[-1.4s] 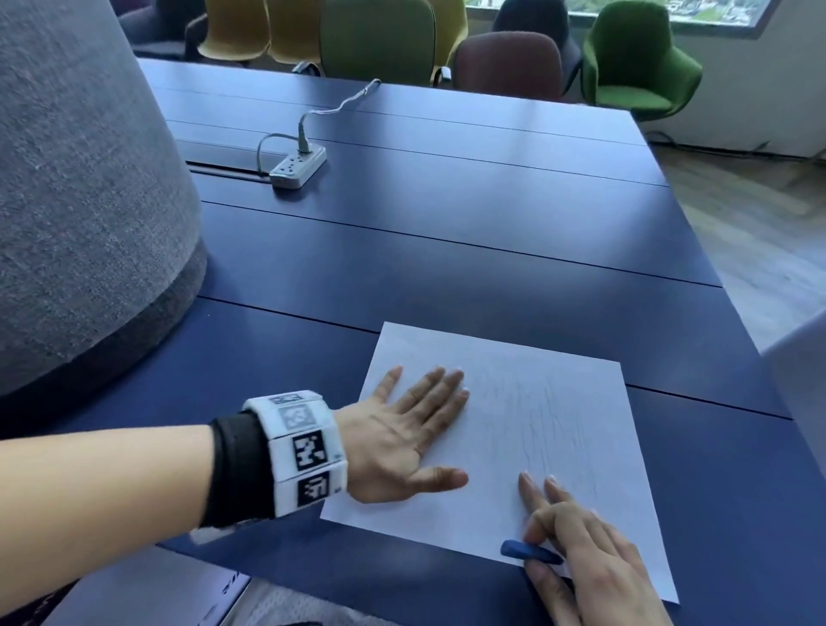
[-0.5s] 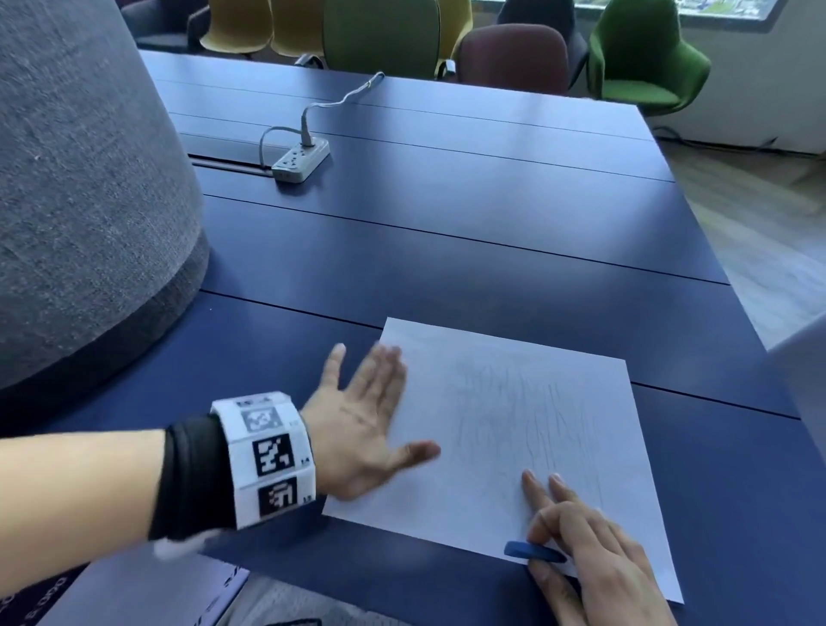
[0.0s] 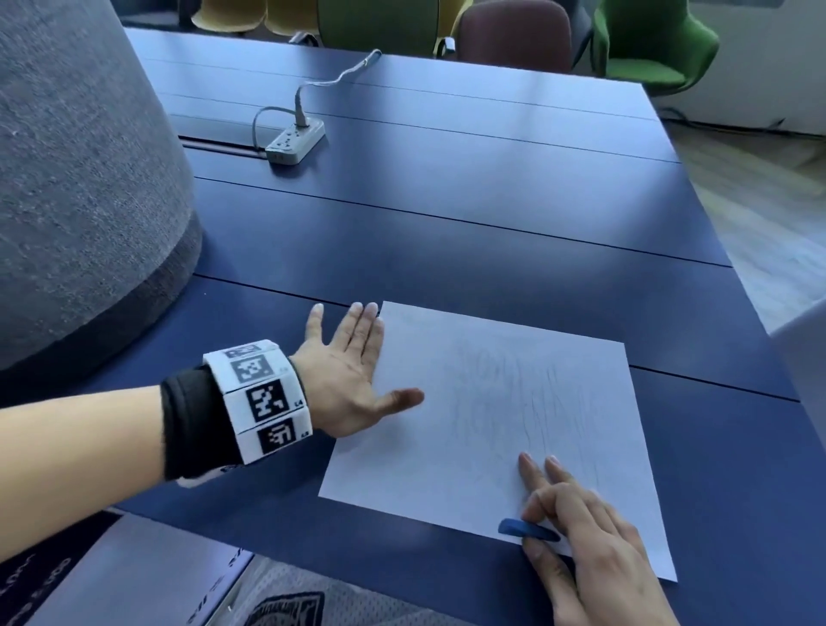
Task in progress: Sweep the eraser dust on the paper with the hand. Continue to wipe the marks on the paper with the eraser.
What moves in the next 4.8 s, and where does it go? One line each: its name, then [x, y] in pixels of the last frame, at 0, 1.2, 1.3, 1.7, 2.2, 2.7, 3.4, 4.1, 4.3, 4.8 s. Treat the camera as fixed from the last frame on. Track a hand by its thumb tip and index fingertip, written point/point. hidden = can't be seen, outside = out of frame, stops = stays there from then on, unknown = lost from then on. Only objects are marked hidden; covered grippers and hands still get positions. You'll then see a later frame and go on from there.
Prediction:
blue eraser: [528, 530] [554, 367] [509, 360] [468, 336] [464, 355] [459, 341] [474, 336] [464, 373] [468, 351] [461, 392]
left hand: [423, 395]/[381, 320] [413, 404]/[442, 335] [414, 420]/[441, 335] [415, 420]/[446, 328] [416, 418]/[450, 326] stops
right hand: [526, 563]/[527, 535] [554, 379]/[555, 373] [514, 362]/[510, 352] [471, 338]/[461, 333] [467, 357]/[458, 354] [464, 343]/[453, 338] [478, 338]/[469, 334] [470, 372]/[461, 368] [472, 350]/[460, 345] [464, 389]/[450, 382]

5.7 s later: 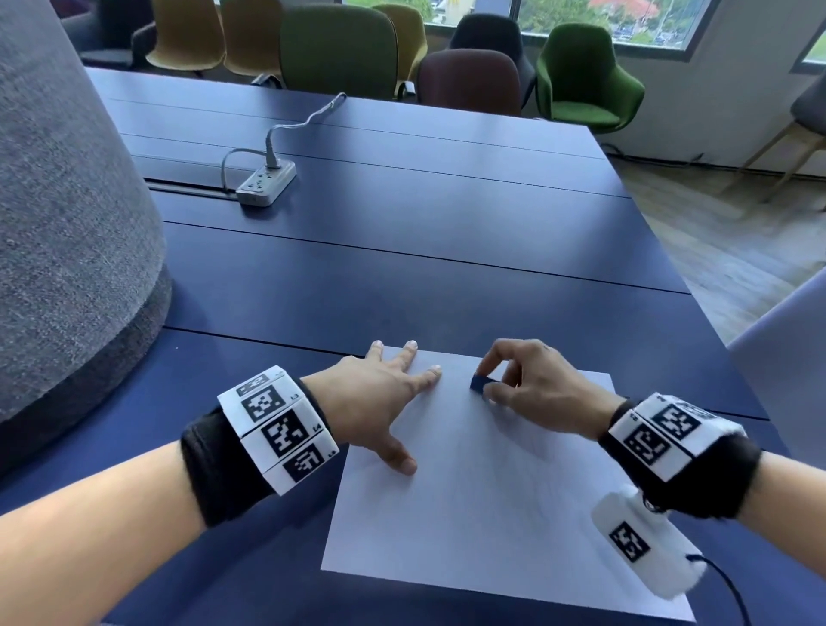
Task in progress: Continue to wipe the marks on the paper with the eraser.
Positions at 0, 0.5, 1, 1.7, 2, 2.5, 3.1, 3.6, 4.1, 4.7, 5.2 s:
blue eraser: [481, 383] [468, 433] [466, 437] [462, 472] [461, 478] [462, 454] [460, 486] [472, 446] [474, 463] [479, 392] [474, 404]
right hand: [485, 386]/[478, 382] [474, 433]/[464, 429] [473, 438]/[465, 436] [467, 470]/[456, 467] [466, 476]/[455, 473] [469, 453]/[456, 448] [467, 485]/[447, 486] [482, 451]/[474, 446] [481, 458]/[470, 455] [485, 390]/[473, 385] [479, 402]/[467, 400]

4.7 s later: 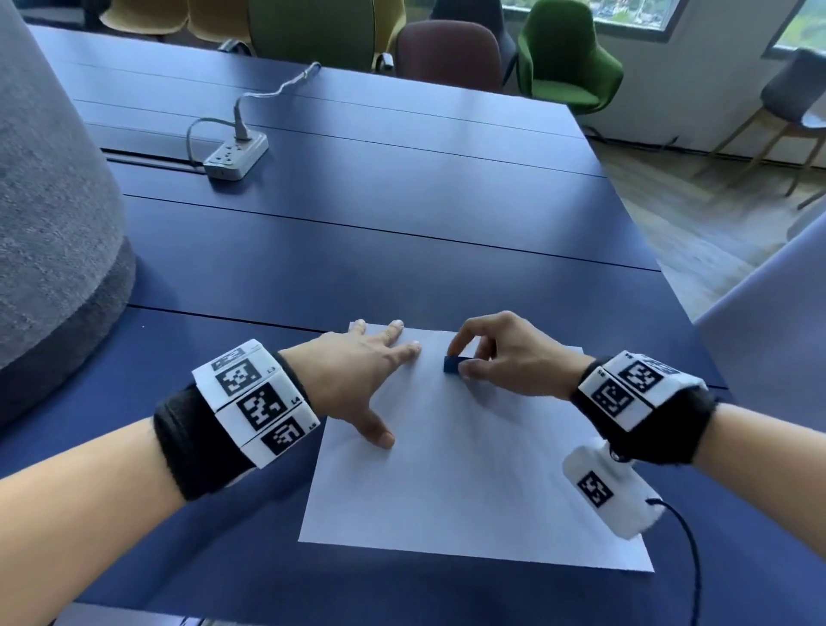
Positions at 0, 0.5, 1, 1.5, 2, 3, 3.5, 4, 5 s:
blue eraser: [456, 365] [450, 377] [461, 356] [460, 380] [470, 368] [461, 400] [470, 387] [478, 372] [463, 403]
left hand: [383, 447]/[418, 346] [382, 450]/[429, 349] [383, 448]/[437, 348] stops
right hand: [461, 364]/[450, 359] [456, 375]/[444, 374] [464, 357]/[455, 353] [464, 377]/[455, 375] [474, 367]/[463, 364] [463, 400]/[451, 395] [477, 389]/[468, 385] [481, 375]/[475, 372] [469, 404]/[459, 401]

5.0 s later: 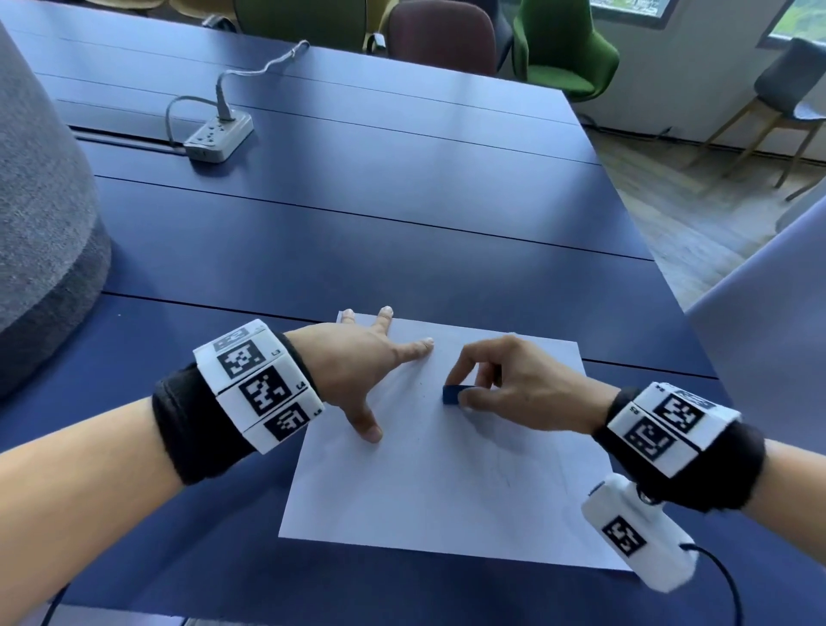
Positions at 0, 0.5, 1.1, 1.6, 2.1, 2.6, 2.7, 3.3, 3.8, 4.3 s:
blue eraser: [454, 395] [454, 427] [460, 420] [472, 431] [466, 411] [461, 421] [463, 432] [488, 446] [473, 452] [465, 475]
left hand: [370, 442]/[430, 339] [369, 443]/[429, 340] [369, 441]/[429, 338] [368, 443]/[429, 339] [369, 441]/[429, 339] [368, 440]/[428, 339] [370, 442]/[428, 338] [376, 434]/[451, 364] [382, 499]/[464, 375] [379, 503]/[464, 377]
right hand: [460, 396]/[450, 393] [459, 424]/[445, 422] [468, 417]/[454, 415] [478, 427]/[463, 424] [475, 415]/[461, 409] [470, 425]/[452, 419] [469, 430]/[452, 424] [493, 448]/[474, 430] [475, 456]/[465, 445] [466, 479]/[456, 470]

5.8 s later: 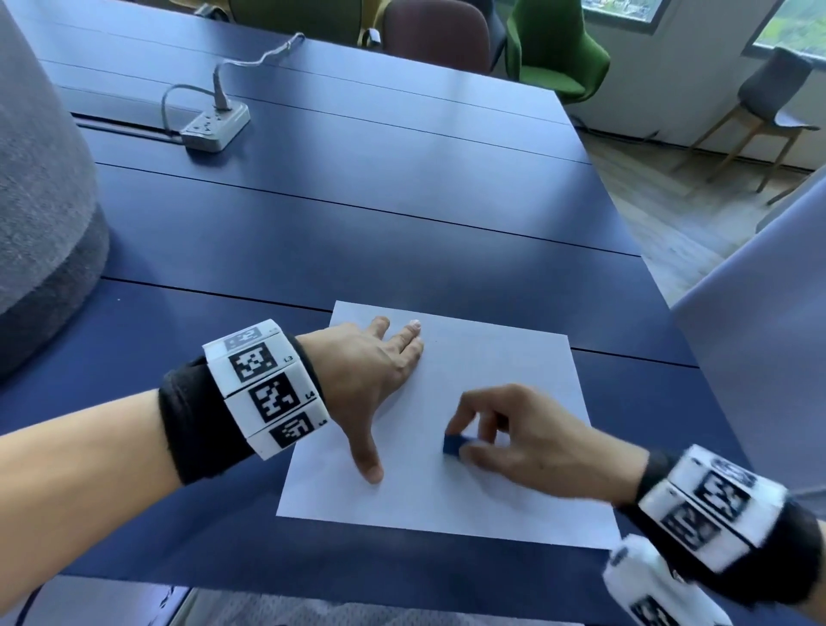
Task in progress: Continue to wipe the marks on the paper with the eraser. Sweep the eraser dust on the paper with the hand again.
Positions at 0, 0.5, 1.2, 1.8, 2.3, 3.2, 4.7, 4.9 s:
blue eraser: [456, 445] [535, 499] [539, 515] stops
left hand: [377, 483]/[423, 335] [375, 467]/[410, 338] [427, 535]/[386, 472] [378, 521]/[324, 402] [517, 491]/[510, 394] [409, 424]/[345, 349] [413, 393]/[358, 332] [430, 437]/[393, 352]
right hand: [463, 445]/[449, 438] [525, 512]/[529, 511] [530, 525]/[535, 527] [532, 530]/[536, 531] [531, 525]/[522, 518] [544, 524]/[546, 529] [531, 530]/[539, 526] [533, 522]/[542, 527]

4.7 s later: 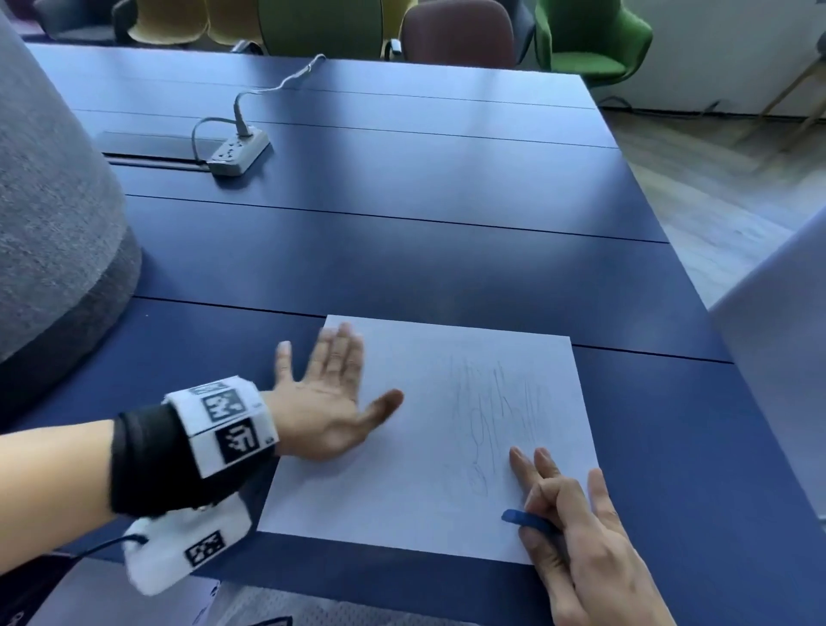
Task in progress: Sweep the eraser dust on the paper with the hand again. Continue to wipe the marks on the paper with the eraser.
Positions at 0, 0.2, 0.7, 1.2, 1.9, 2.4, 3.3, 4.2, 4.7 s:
blue eraser: [528, 520] [527, 520] [525, 517] [505, 349] [461, 344] [456, 377] [469, 346] [480, 352] [476, 380]
left hand: [402, 395]/[358, 336] [405, 438]/[384, 354] [409, 407]/[433, 333] [400, 421]/[450, 324] stops
right hand: [523, 536]/[524, 533] [523, 528]/[527, 533] [525, 531]/[522, 522] [507, 352]/[510, 345] [457, 346]/[459, 342] [454, 377]/[454, 374] [468, 349]/[465, 348] [481, 352]/[476, 342] [476, 379]/[472, 374]

